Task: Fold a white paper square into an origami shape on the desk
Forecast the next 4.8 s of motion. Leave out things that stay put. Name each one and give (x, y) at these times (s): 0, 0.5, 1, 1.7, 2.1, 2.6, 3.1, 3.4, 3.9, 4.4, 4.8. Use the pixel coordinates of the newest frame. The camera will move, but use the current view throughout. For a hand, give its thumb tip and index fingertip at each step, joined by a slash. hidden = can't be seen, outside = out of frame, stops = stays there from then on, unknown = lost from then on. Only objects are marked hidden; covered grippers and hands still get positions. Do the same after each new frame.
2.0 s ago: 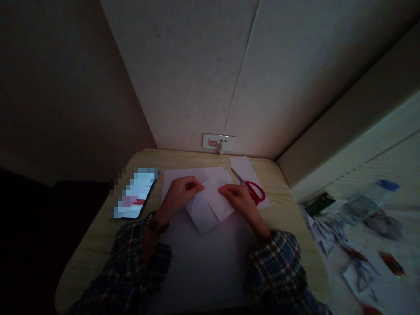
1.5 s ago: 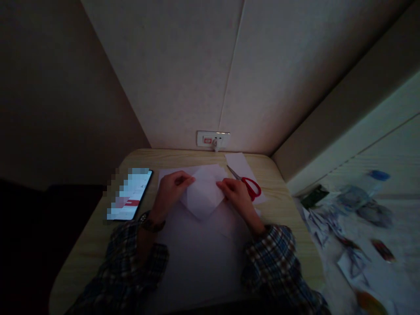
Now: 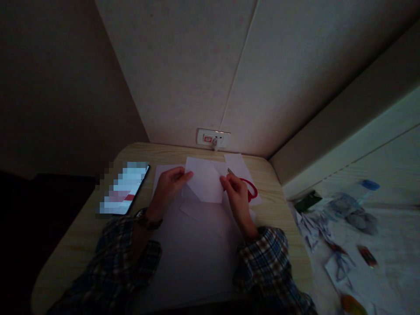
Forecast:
folded white paper square: (205, 181) (207, 182) (209, 183) (210, 184) (208, 186) (203, 179) (206, 175) (208, 177) (210, 174) (205, 178) (204, 178)
left hand: (194, 172)/(187, 181) (196, 173)/(192, 180) (198, 176)/(191, 182) (199, 179)/(198, 181) (198, 179)/(197, 180) (190, 170)/(182, 160) (195, 175)/(197, 171) (198, 178)/(198, 173) (197, 176)/(189, 161) (191, 169)/(189, 161) (191, 170)/(190, 166)
right hand: (222, 177)/(226, 189) (225, 176)/(228, 189) (221, 177)/(219, 183) (222, 177)/(224, 180) (223, 177)/(224, 188) (216, 180)/(220, 186) (221, 178)/(226, 173) (218, 179)/(218, 181) (226, 176)/(224, 179) (226, 179)/(216, 178) (230, 174)/(229, 168)

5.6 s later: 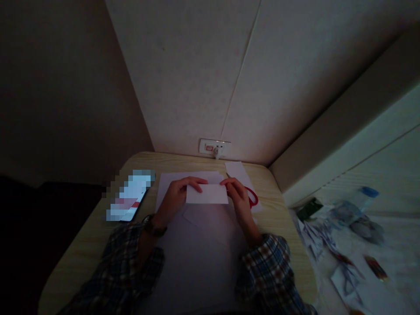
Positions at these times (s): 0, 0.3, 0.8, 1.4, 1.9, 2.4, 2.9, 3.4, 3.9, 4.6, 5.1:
left hand: (199, 189)/(201, 193) (199, 186)/(204, 187) (200, 186)/(202, 178) (205, 191)/(205, 188) (201, 189)/(199, 190) (202, 184)/(201, 182) (203, 191)/(203, 187) stops
right hand: (227, 185)/(222, 186) (220, 188)/(221, 186) (226, 186)/(224, 184) (216, 191)/(216, 192) (219, 190)/(219, 192) (222, 186)/(223, 189) (229, 185)/(224, 186) (226, 187)/(218, 188) (221, 189)/(215, 191) (217, 194)/(212, 193) (216, 193)/(210, 195)

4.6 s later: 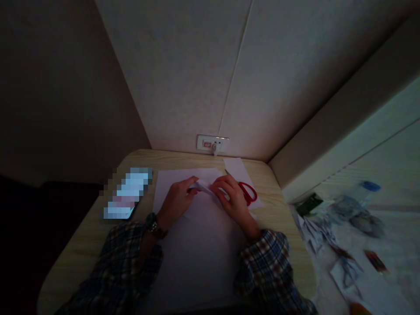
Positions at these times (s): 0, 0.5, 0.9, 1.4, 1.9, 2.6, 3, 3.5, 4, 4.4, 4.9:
left hand: (197, 190)/(201, 187) (197, 190)/(201, 185) (196, 189)/(201, 187) (196, 186)/(196, 176) (202, 188)/(206, 185) (196, 181)/(196, 174) (195, 181)/(195, 175) (199, 184)/(197, 175) (200, 185)/(197, 181) (201, 185)/(200, 185) (200, 185)/(202, 182)
right hand: (214, 191)/(209, 191) (214, 191)/(208, 192) (213, 190)/(208, 193) (214, 190)/(211, 192) (214, 187)/(218, 181) (217, 188)/(217, 177) (217, 188)/(215, 182) (211, 191)/(211, 189) (216, 187)/(216, 186) stops

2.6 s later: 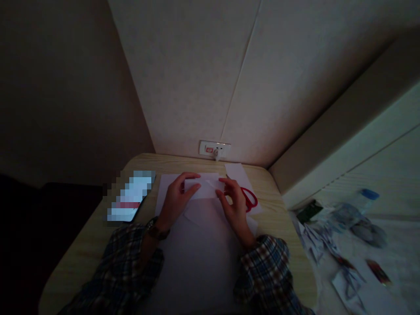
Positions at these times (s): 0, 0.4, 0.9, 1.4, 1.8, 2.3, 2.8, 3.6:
left hand: (199, 184)/(199, 177) (198, 184)/(198, 179) (202, 187)/(200, 179) (204, 188)/(200, 184) (204, 189)/(203, 189) stops
right hand: (220, 192)/(220, 181) (220, 192)/(217, 185) (214, 194)/(214, 193) (218, 191)/(218, 190) stops

